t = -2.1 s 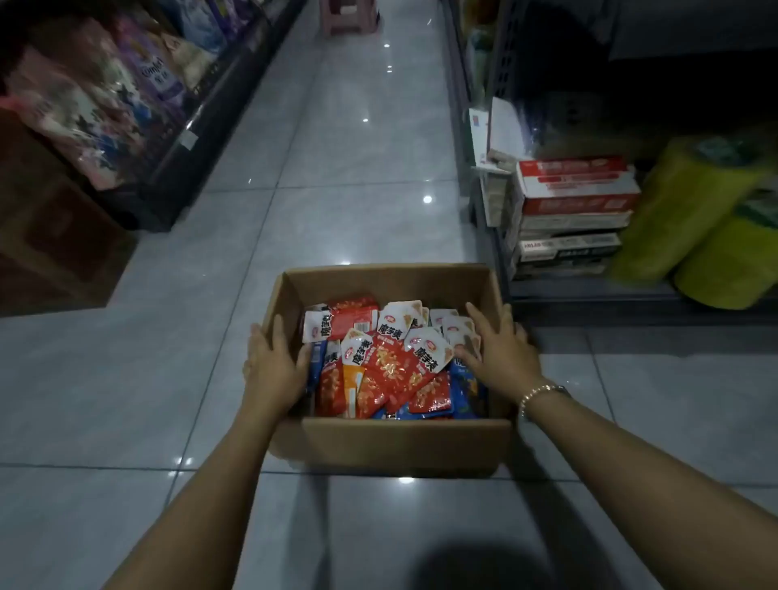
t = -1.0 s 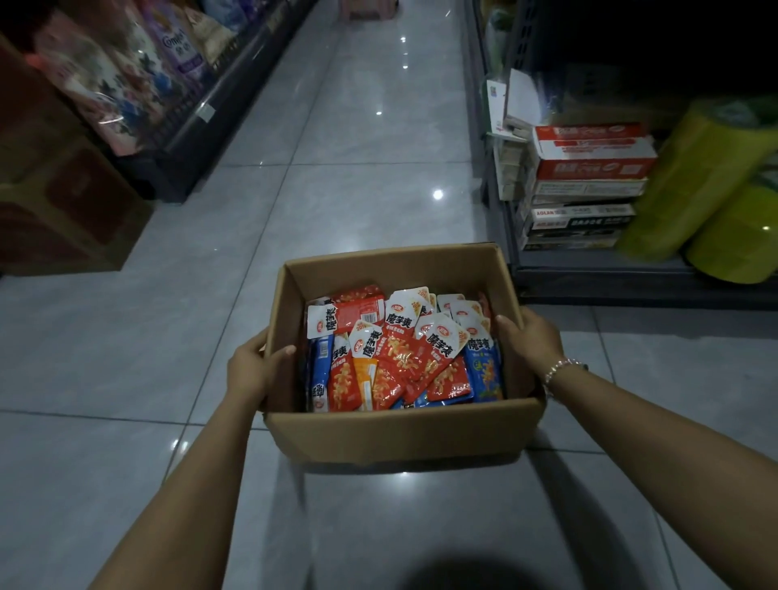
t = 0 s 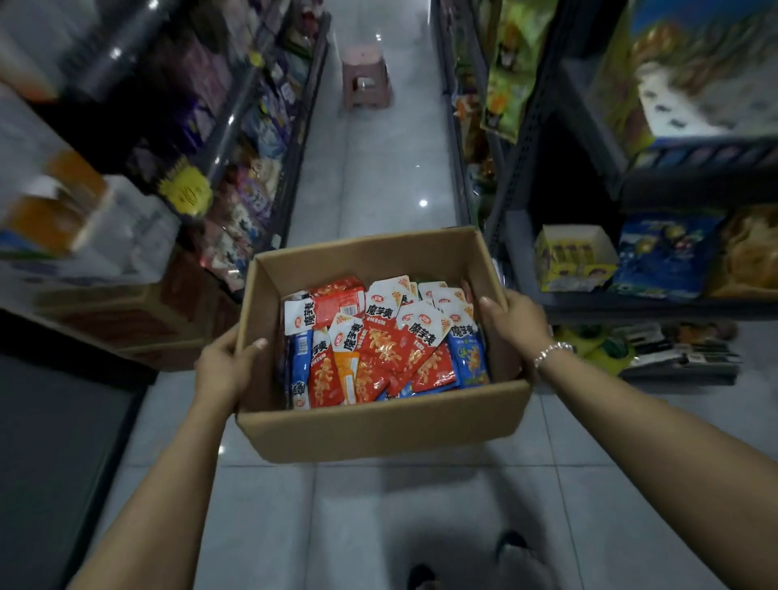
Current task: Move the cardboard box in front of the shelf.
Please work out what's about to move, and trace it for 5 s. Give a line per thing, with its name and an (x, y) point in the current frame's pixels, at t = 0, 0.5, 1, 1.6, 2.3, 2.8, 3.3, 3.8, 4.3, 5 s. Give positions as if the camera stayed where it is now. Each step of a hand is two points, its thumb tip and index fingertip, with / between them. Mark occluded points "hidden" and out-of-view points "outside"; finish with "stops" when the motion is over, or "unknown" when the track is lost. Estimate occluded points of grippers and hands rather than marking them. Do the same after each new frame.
open cardboard box: (379, 347) (320, 154) (312, 47) outside outside outside outside outside outside outside
bunch of red and white snack packets: (405, 338) (343, 145) (330, 41) outside outside outside outside outside outside outside
red snack packet with barcode: (326, 307) (270, 122) (282, 24) outside outside outside outside outside outside outside
left hand: (264, 342)/(251, 323) (209, 132)/(199, 129) (235, 31)/(231, 32) outside outside outside outside outside outside outside
right hand: (482, 296)/(486, 300) (418, 114)/(424, 129) (387, 19)/(394, 33) outside outside outside outside outside outside outside

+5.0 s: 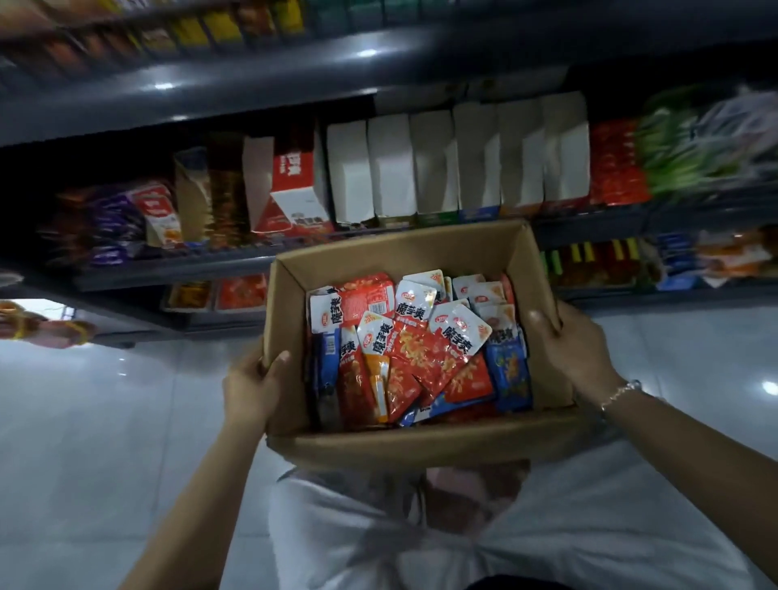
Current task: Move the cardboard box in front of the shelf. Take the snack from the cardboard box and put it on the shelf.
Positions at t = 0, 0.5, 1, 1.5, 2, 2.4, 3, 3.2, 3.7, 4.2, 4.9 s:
open cardboard box: (419, 349) (455, 351) (458, 356) (466, 385) (469, 390) (471, 385) (470, 382) (472, 385) (474, 370) stops
bunch of red and white snack packets: (440, 349) (466, 349) (468, 351) (474, 374) (476, 384) (479, 381) (478, 379) (481, 381) (476, 381) (475, 374) (467, 376)
red snack packet with barcode: (355, 303) (401, 317) (411, 320) (418, 336) (425, 351) (433, 349) stops
left hand: (285, 350)/(277, 346) (359, 351)/(352, 350) (377, 355)/(370, 346) (383, 366)/(378, 356) (394, 378)/(390, 373) (405, 376)/(401, 369) (412, 378)/(408, 367) (418, 370)/(402, 366) (451, 368)/(443, 355) (453, 366)/(444, 355) (455, 366)/(457, 363)
right hand: (534, 310)/(537, 309) (532, 325)/(533, 327) (524, 328)/(526, 327) (531, 352)/(532, 356) (527, 358)/(527, 365) (529, 361)/(531, 362) (525, 364)/(529, 359) (517, 369)/(535, 358) (482, 375)/(489, 359) (483, 374)/(502, 356) (466, 375)/(477, 359)

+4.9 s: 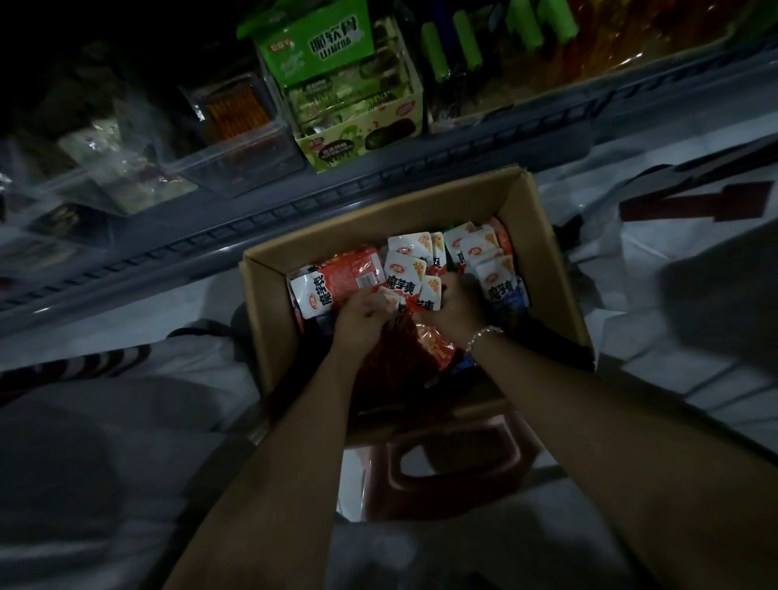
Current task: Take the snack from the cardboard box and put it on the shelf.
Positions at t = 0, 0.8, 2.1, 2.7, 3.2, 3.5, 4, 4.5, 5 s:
bunch of red and white snack packets: (416, 321) (431, 295) outside outside outside outside hidden hidden hidden
left hand: (388, 308)/(391, 300) (373, 284)/(368, 276) outside outside unknown
right hand: (413, 319)/(430, 284) (424, 273)/(429, 260) outside unknown

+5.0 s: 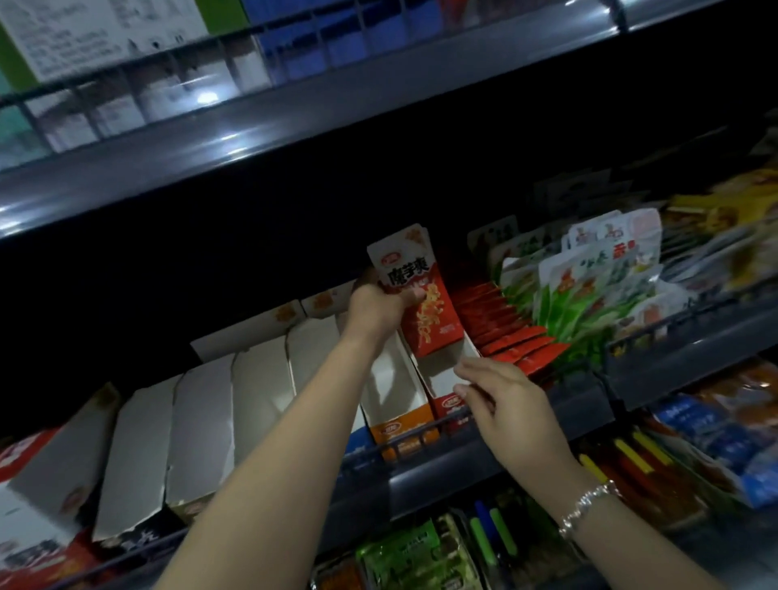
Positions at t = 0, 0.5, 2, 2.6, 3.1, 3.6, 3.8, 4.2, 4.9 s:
bunch of red and white snack packets: (417, 292) (421, 325) (414, 350) stops
left hand: (424, 289)/(403, 272) (424, 324)/(412, 321) outside outside outside outside outside outside outside
right hand: (459, 389)/(454, 367) (450, 404)/(441, 394) outside outside outside outside outside outside outside

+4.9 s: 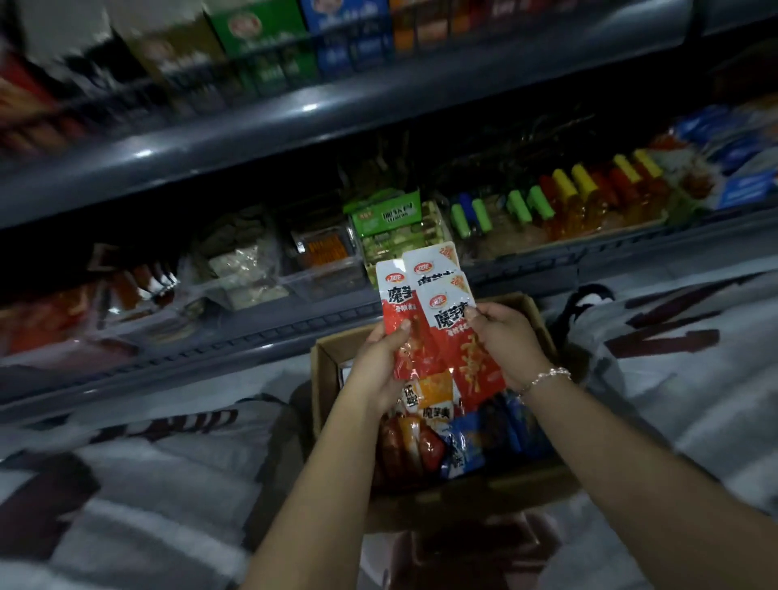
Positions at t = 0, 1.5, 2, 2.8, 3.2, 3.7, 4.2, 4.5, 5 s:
bunch of red and white snack packets: (440, 326) (377, 187) (380, 155) outside outside outside outside outside outside
left hand: (414, 323)/(420, 313) (349, 183)/(331, 158) (374, 148)/(367, 141) outside outside outside outside outside outside
right hand: (464, 305)/(457, 315) (398, 172)/(390, 157) (404, 137)/(410, 80) outside outside outside outside outside outside

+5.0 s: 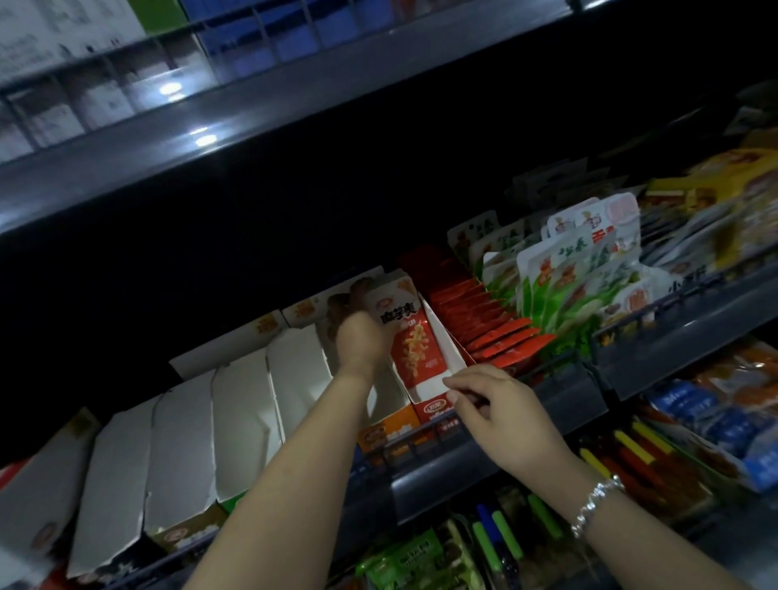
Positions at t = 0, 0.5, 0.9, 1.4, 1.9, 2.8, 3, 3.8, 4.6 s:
left hand: (401, 319)/(365, 281) (403, 317)/(362, 296) (391, 412)/(367, 369) outside outside outside outside outside outside
right hand: (449, 387)/(440, 368) (443, 397)/(439, 368) (454, 467)/(444, 433) outside outside outside outside outside outside

